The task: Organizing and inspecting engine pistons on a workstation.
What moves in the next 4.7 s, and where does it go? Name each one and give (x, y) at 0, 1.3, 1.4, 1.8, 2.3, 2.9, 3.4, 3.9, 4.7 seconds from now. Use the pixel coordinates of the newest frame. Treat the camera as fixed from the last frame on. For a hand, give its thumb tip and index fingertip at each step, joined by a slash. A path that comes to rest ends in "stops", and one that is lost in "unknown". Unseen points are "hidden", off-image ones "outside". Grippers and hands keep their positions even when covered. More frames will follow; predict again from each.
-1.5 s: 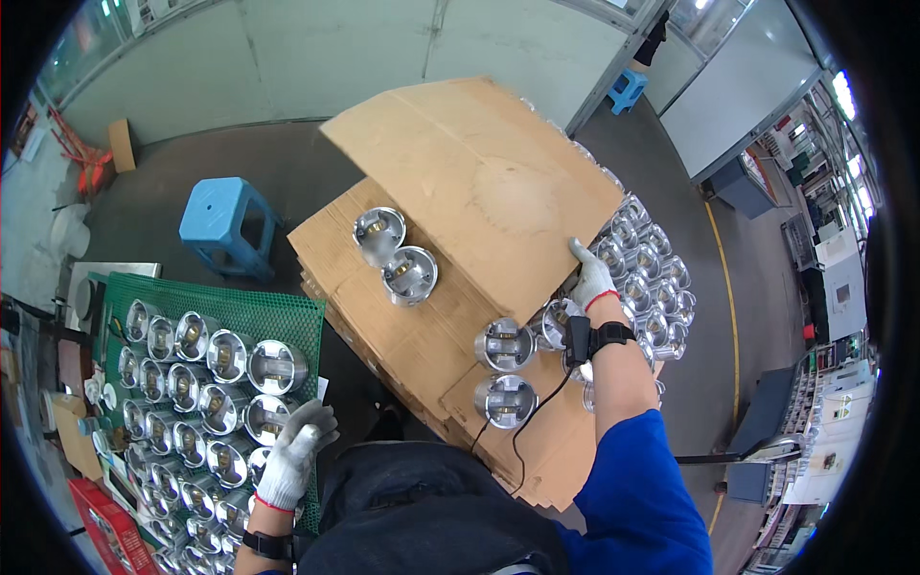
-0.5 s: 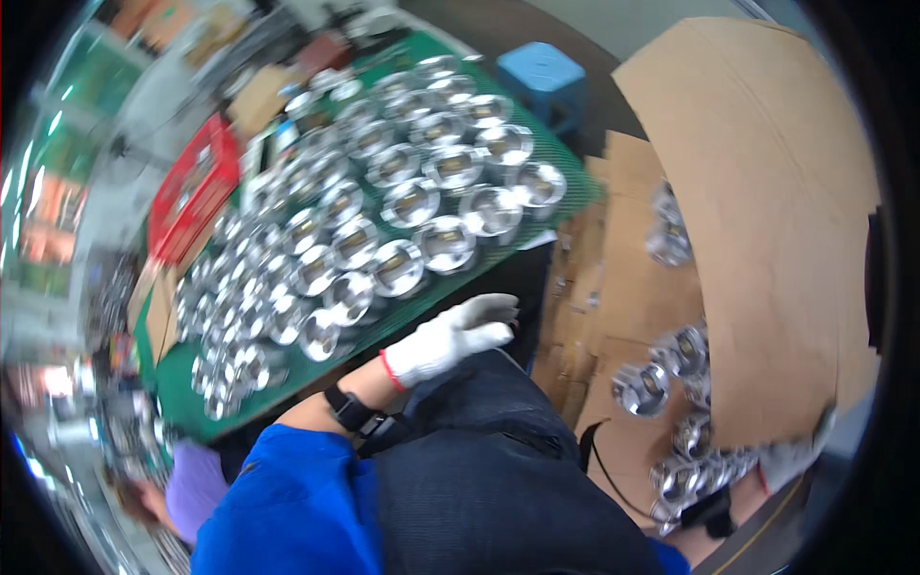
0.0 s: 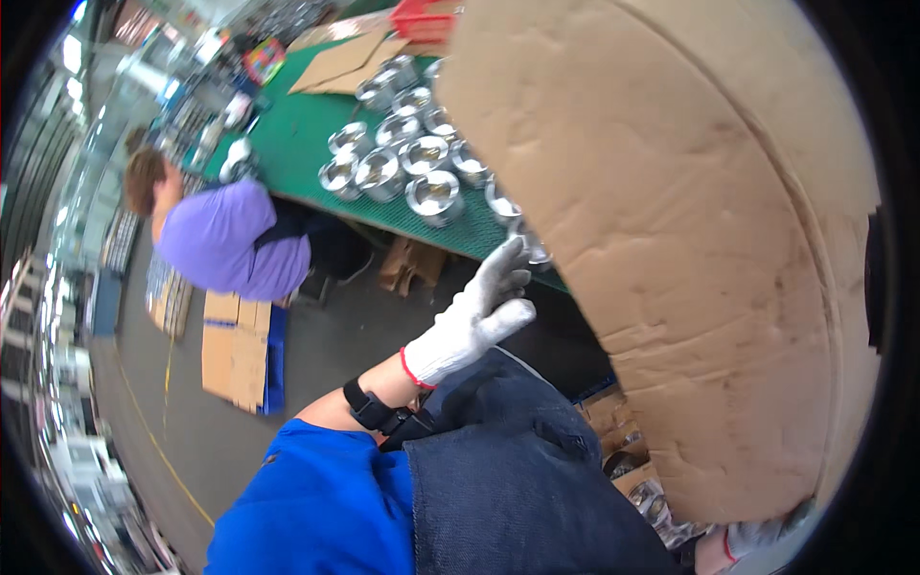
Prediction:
large cardboard sheet: (676, 244) (298, 359) (295, 345) (309, 291) (374, 246) (393, 256) stops
left hand: (528, 308)/(514, 241) (264, 409)/(261, 396) (250, 401)/(247, 389) (291, 319)/(291, 314) (364, 236)/(357, 225) (343, 421)/(334, 416) (385, 452)/(375, 450) (402, 317)/(394, 301) (397, 129)/(394, 122)
right hand: (785, 500)/(811, 492) (397, 319)/(369, 302) (423, 296)/(401, 278) (500, 321)/(492, 306) (537, 367)/(538, 354) (620, 270)/(624, 264) (600, 259)/(599, 256) stops

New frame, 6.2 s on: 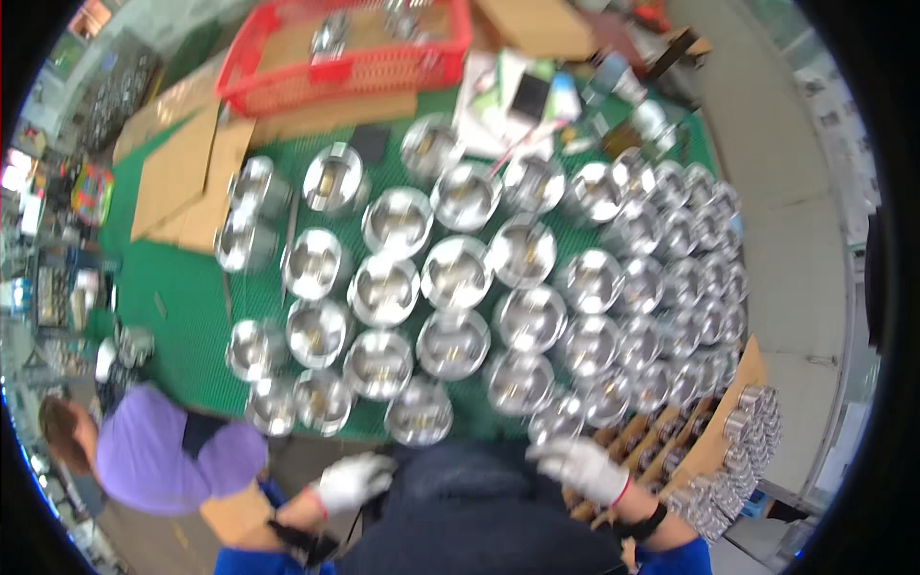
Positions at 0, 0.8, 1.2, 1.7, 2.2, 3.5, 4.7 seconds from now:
aluminium piston: (418, 413) (418, 413) (418, 413) (417, 419) (457, 447) (456, 423) (469, 450)
slim metal deburring tool: hidden hidden hidden hidden hidden (471, 432) (507, 445)
left hand: (392, 482)/(392, 465) (425, 453)/(415, 455) (391, 475)/(389, 465) (402, 418)/(404, 417) (449, 436)/(462, 424) (458, 404)/(472, 388) (459, 445)/(477, 435)
right hand: (541, 467)/(529, 452) (521, 461)/(514, 464) (528, 454)/(526, 439) (511, 428)/(501, 411) (503, 449)/(492, 438) (490, 438)/(484, 430) (504, 451)/(496, 449)

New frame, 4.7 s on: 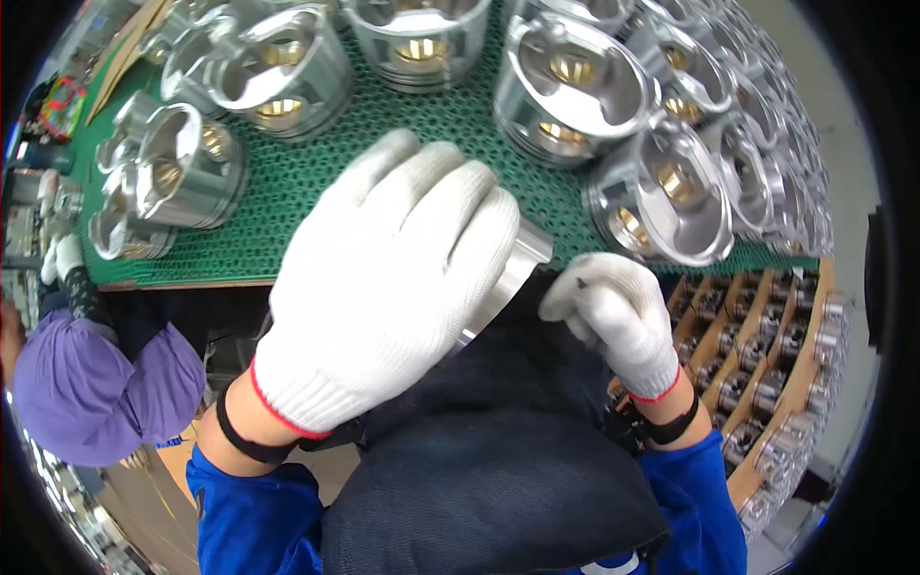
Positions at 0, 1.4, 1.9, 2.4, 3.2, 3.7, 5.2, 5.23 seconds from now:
aluminium piston: (482, 266) (324, 204) (335, 196) (125, 346) (88, 216) stops
aluminium piston: (190, 165) (190, 165) (190, 165) (190, 165) (190, 146) (249, 217) (442, 209) (438, 214)
slim metal deburring tool: (581, 283) (744, 352) hidden hidden hidden hidden (478, 307) (483, 317)
left hand: (454, 263)/(504, 193) (269, 284)/(237, 199) (358, 300)/(359, 247) (161, 355)/(137, 340) (253, 164)/(201, 149) (213, 255)/(193, 202) (416, 166)/(467, 114) (402, 168)/(447, 106)
right hand: (577, 295)/(551, 305) (774, 340)/(777, 344) (529, 239)/(516, 231) (558, 220)/(550, 220) (540, 238)/(528, 228) (505, 291)/(483, 264) (493, 314)/(521, 305) (500, 318)/(525, 310)

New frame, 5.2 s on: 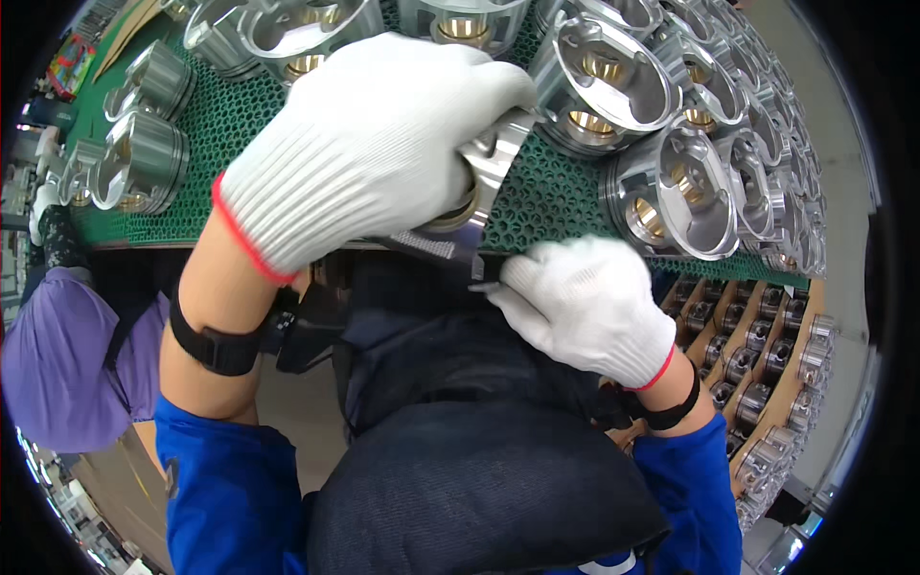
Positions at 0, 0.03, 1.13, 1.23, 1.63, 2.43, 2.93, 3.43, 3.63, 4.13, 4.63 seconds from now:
aluminium piston: (457, 184) (455, 187) (471, 226) (480, 224) (483, 207) (343, 160) (329, 169) (94, 247) (96, 206) stops
aluminium piston: (141, 161) (141, 161) (141, 161) (141, 161) (141, 161) (141, 161) (141, 161) (141, 161) (141, 161) (149, 164) (359, 167)
slim metal deburring tool: (486, 287) (490, 297) (566, 253) (551, 231) (505, 237) (585, 209) (601, 210) (598, 194) (602, 197) (595, 211) (575, 222)
left hand: (438, 136)/(495, 91) (426, 135)/(479, 79) (462, 218)/(515, 150) (466, 216)/(510, 145) (498, 183)/(523, 118) (280, 282)/(267, 194) (342, 282)/(324, 246) (126, 256)/(106, 245) (121, 204)/(104, 202) (186, 192)/(166, 185) (277, 205)/(264, 152)
right hand: (501, 294)/(529, 288) (508, 299)/(532, 294) (571, 273)/(550, 284) (560, 259)/(537, 266) (514, 263)/(526, 257) (576, 222)/(551, 244) (598, 210)/(576, 239) (597, 196)/(578, 222) (602, 200)/(582, 221) (590, 212)/(568, 232) (575, 233)/(540, 241)

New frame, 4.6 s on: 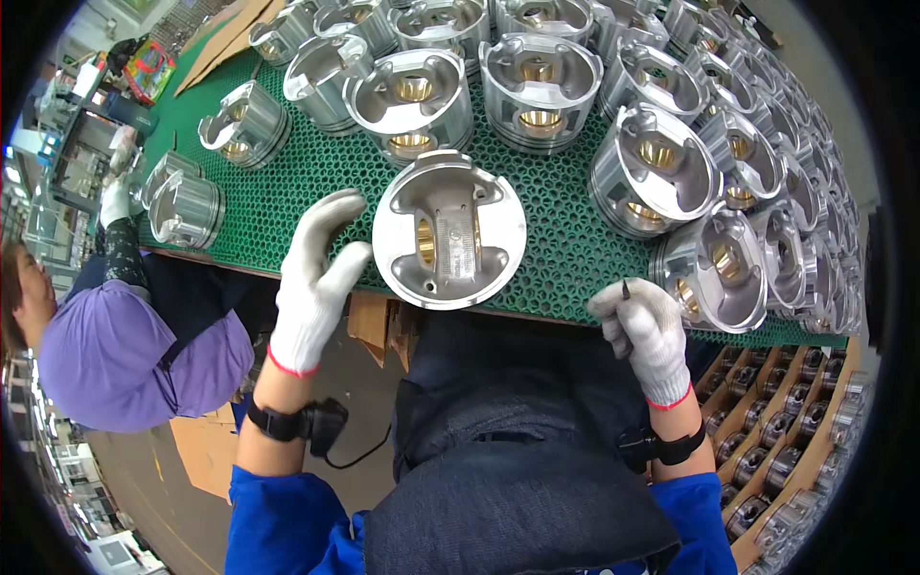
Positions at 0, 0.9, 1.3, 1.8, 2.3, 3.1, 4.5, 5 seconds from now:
aluminium piston: (448, 230) (554, 295) (557, 252) (543, 255) (476, 209) (565, 308) (439, 234) (419, 234)
slim metal deburring tool: (625, 292) (575, 313) (564, 314) (557, 362) (576, 342) (613, 300) (614, 287) (637, 282)
left hand: (373, 252)/(365, 205) (550, 285)/(583, 227) (574, 209)/(594, 177) (561, 195)/(593, 168) (454, 293)/(376, 179) (557, 296)/(609, 245) (367, 307)/(374, 230) (427, 337)/(417, 297)
right hand: (624, 302)/(595, 307) (582, 329)/(576, 320) (575, 326)/(593, 323) (578, 366)/(599, 362) (580, 397)/(564, 400) (615, 321)/(591, 331) (617, 303)/(601, 313) (638, 287)/(616, 310)

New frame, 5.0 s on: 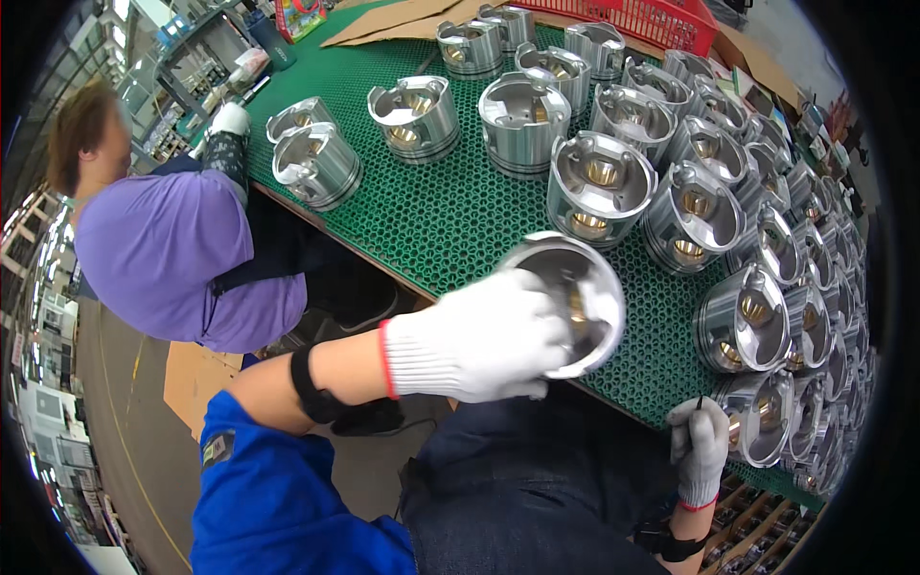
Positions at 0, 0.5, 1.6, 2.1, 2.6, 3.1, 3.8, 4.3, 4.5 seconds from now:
aluminium piston: (563, 303) (374, 180) (388, 191) stops
aluminium piston: (599, 187) (599, 187) (636, 377) (673, 403) (665, 366) (667, 384) (685, 393) (666, 386) (650, 339)
slim metal deburring tool: (699, 404) (695, 405) (675, 439) (668, 416) (646, 421) (640, 438) (670, 431) (625, 438) (653, 463)
left hand: (535, 392)/(545, 356) (392, 214)/(380, 186) (620, 360)/(665, 313) (657, 383)/(707, 357) (688, 335)/(711, 310) (694, 337)/(701, 324) (705, 352)/(716, 338) (683, 334)/(710, 324) (663, 306)/(689, 252)
right hand: (700, 409)/(672, 421) (695, 409)/(669, 421) (670, 446)/(654, 442) (671, 424)/(664, 415) (650, 430)/(664, 431) (649, 448)/(665, 450) (660, 443)/(670, 446) (629, 451)/(648, 460) (647, 476)/(650, 474)

